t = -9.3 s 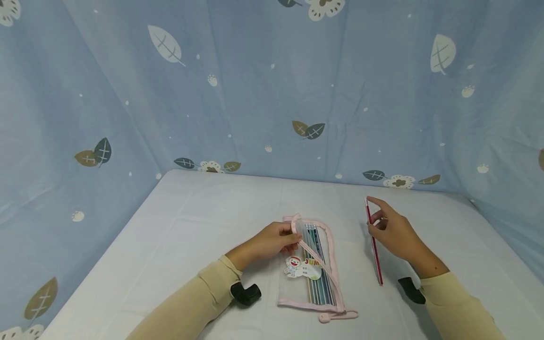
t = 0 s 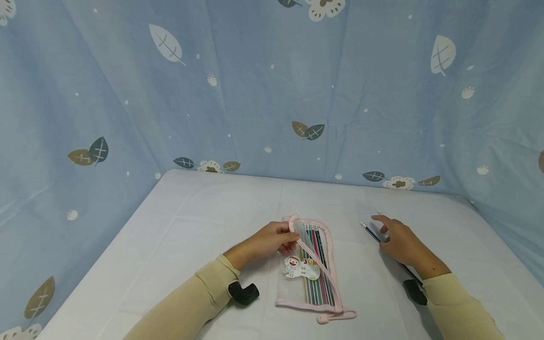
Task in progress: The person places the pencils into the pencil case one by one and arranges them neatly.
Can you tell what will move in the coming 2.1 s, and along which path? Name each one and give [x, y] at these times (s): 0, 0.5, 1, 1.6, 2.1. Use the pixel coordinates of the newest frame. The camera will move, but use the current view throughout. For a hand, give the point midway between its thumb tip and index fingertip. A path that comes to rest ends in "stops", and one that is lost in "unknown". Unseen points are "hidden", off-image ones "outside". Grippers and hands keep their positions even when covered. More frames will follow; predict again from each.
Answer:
dark blue striped pencil: [392, 253] [381, 246] [372, 243] [357, 239] [351, 237]
right hand: [378, 233] [369, 225] [368, 215] [365, 209] [359, 208]

